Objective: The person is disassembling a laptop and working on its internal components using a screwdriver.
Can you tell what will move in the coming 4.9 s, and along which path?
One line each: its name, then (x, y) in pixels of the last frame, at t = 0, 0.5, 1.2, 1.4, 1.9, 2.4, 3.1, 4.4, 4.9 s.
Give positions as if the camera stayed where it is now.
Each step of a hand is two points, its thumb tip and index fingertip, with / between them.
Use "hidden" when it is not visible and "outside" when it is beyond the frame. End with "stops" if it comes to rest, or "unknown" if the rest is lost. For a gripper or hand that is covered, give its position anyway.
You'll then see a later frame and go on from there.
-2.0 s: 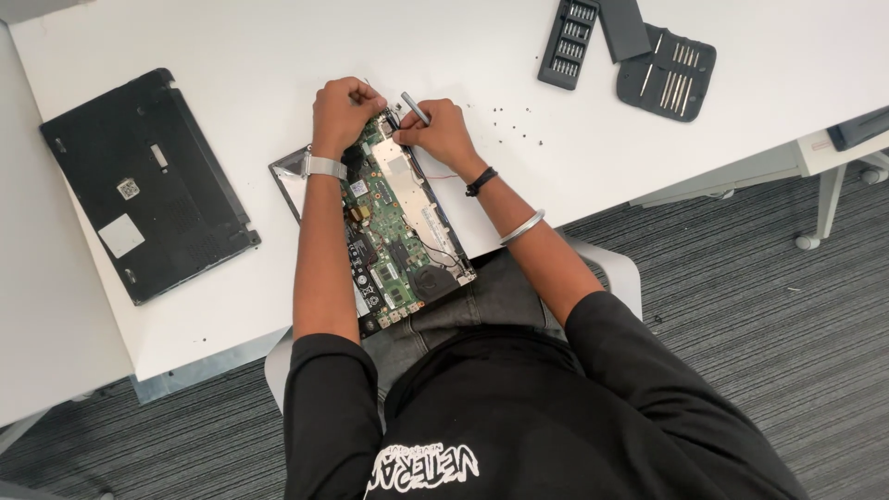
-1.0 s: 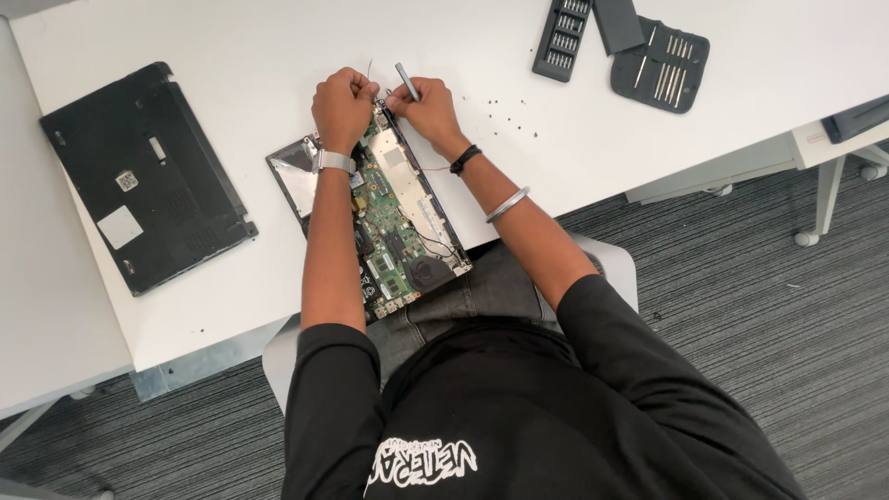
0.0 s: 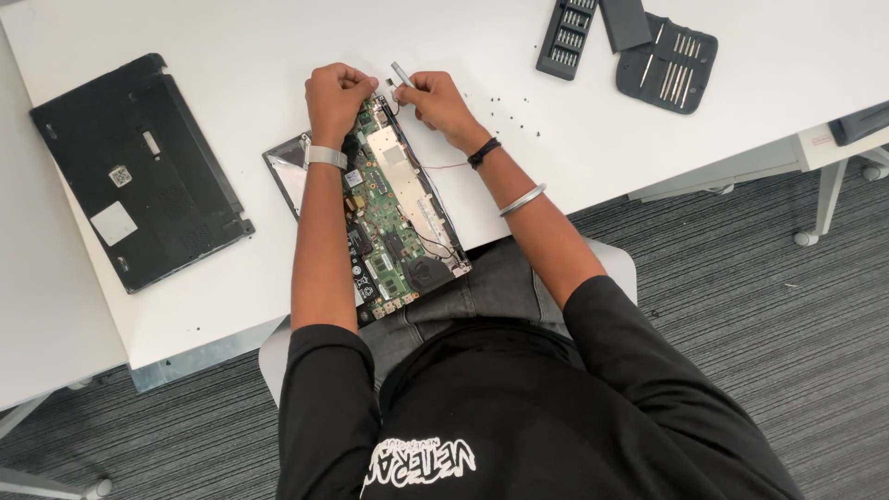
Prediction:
silver precision screwdriver: (404, 78) (400, 79) (388, 90) stops
left hand: (375, 81)/(366, 83) (360, 63)/(353, 72) (353, 105)/(344, 99) (365, 110)/(358, 105) (371, 114)/(361, 116) (364, 119)/(359, 116) (366, 122)/(365, 120) stops
right hand: (395, 92)/(399, 103) (394, 91)/(395, 99) (376, 111)/(380, 114) stops

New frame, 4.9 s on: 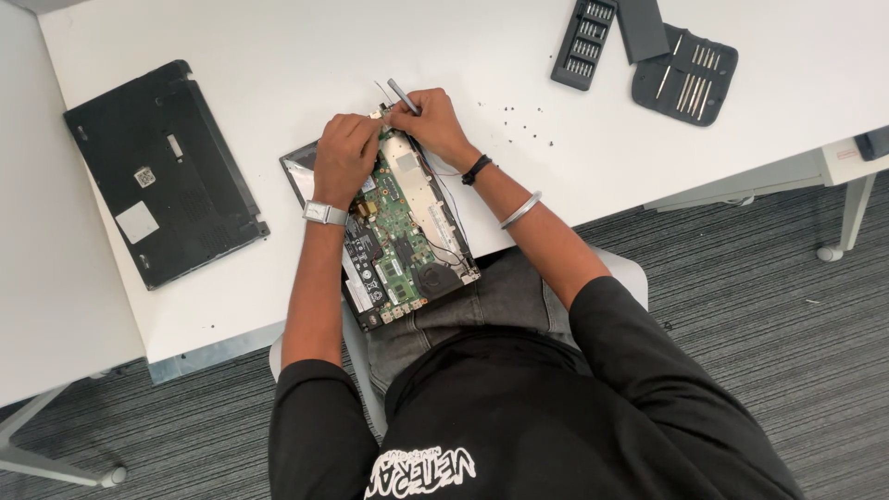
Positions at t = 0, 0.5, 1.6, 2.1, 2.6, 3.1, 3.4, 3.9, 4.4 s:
open laptop with exposed motherboard: (388, 219) (388, 219) (388, 219) (388, 219) (388, 219) (388, 219) (388, 219) (391, 230) (407, 244)
silver precision screwdriver: (404, 96) (398, 103) (401, 94) (403, 85) (408, 91) (410, 96) (412, 94) (450, 225) (502, 206)
left hand: (377, 131)/(378, 127) (381, 134)/(377, 129) (379, 137)/(382, 127) (382, 138)/(378, 138) (383, 126)/(374, 124) (383, 130)/(366, 113) (381, 125)/(366, 110) (340, 166)/(330, 148) (329, 218)/(304, 207)
right hand: (387, 118)/(392, 121) (388, 117)/(396, 123) (388, 119)/(401, 115) (393, 102)/(385, 97) (395, 117)/(392, 114) (397, 134)/(400, 121) (396, 129)/(397, 113) (434, 249)/(462, 234) (480, 228)/(509, 211)

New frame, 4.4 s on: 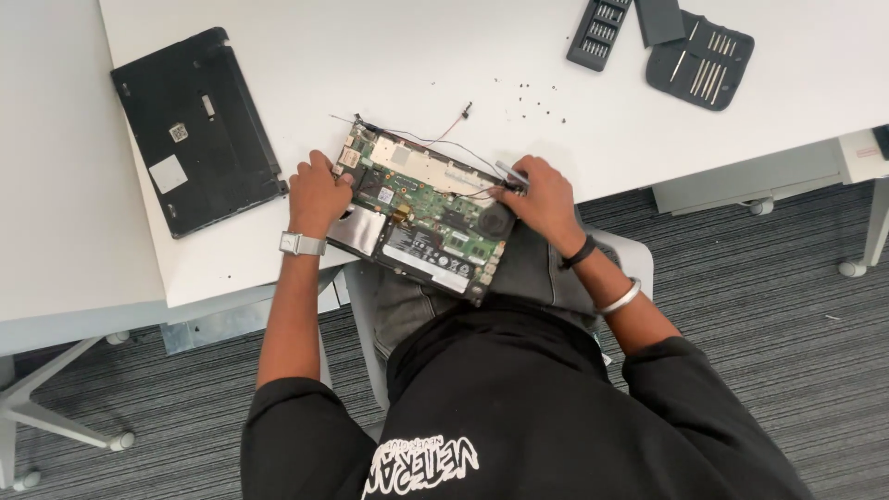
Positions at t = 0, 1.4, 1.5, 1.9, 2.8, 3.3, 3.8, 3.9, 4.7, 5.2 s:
open laptop with exposed motherboard: (420, 208) (457, 205) stops
silver precision screwdriver: (511, 174) (388, 151) (387, 151) (389, 151) (385, 151) (385, 148) (386, 137) (387, 133) (381, 152) (382, 156)
left hand: (348, 180)/(326, 167) (355, 169)/(354, 159) (361, 173)/(360, 163) (365, 180)/(366, 174) (358, 170)/(357, 170) (359, 172)/(358, 172) (353, 170)/(352, 160) (353, 172)/(350, 160) (353, 168)/(347, 159) (370, 177)/(366, 174)
right hand: (489, 194)/(518, 179) (380, 167)/(381, 166) (384, 168)/(383, 167) (384, 171)/(386, 171) (380, 167)/(385, 171) (382, 164)/(382, 166) (380, 149)/(386, 160) (380, 147)/(387, 157) (376, 162)/(382, 169) (377, 168)/(384, 172)

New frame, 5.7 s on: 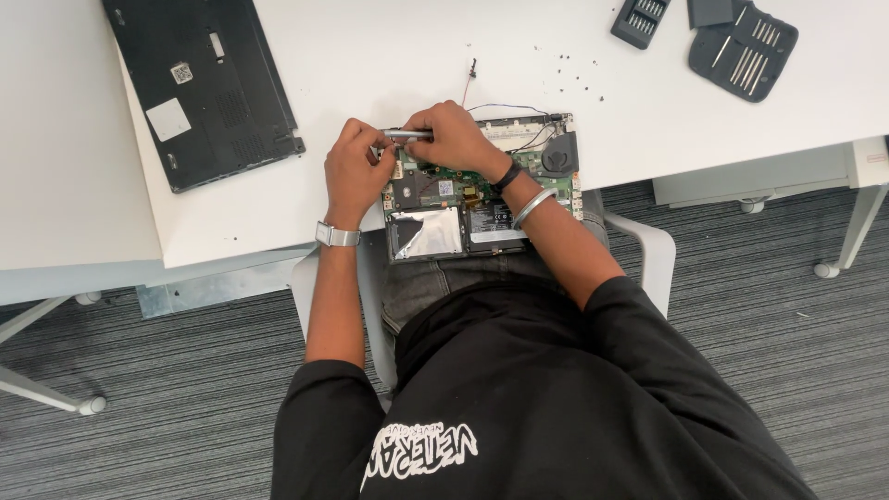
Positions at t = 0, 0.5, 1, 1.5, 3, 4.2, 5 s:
silver precision screwdriver: (407, 133) (406, 130) (404, 128) (404, 124) (411, 107) stops
right hand: (407, 147)/(407, 141) (402, 142)/(407, 140) (403, 143)/(407, 140) (404, 145)/(406, 142) (405, 127)/(403, 128) stops

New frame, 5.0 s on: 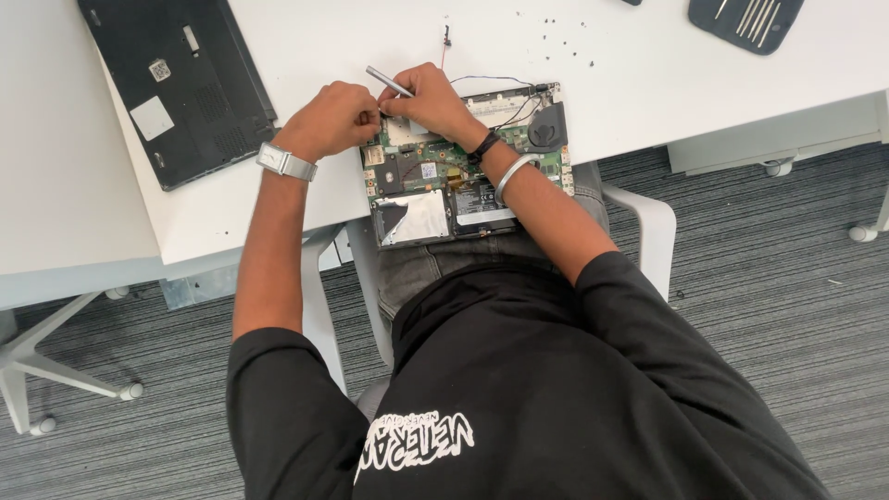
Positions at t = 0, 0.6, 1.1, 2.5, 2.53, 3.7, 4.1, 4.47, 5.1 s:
silver precision screwdriver: (390, 82) (389, 82) (389, 82) (378, 98) (378, 98) (374, 98) (372, 96) stops
left hand: (370, 131)/(368, 127) (373, 131)/(368, 127) (373, 125)/(370, 122) (367, 120)/(368, 125) (368, 120)/(368, 125) (355, 116)/(356, 116) (361, 123)/(357, 124) stops
right hand: (384, 105)/(382, 105) (384, 104)/(382, 104) (383, 105)/(382, 104) (371, 110)/(391, 122) (370, 110)/(391, 123) (375, 122)/(379, 118) stops

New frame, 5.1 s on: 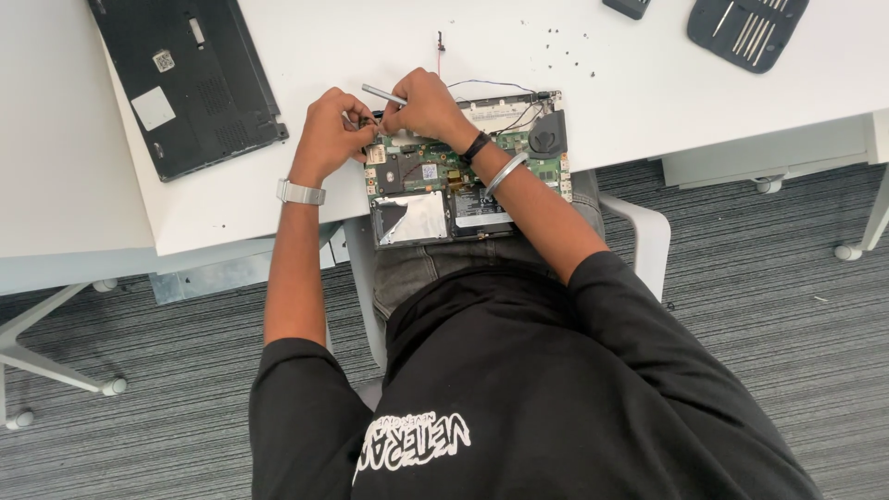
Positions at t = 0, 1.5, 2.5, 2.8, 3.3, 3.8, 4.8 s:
silver precision screwdriver: (385, 94) (380, 114) stops

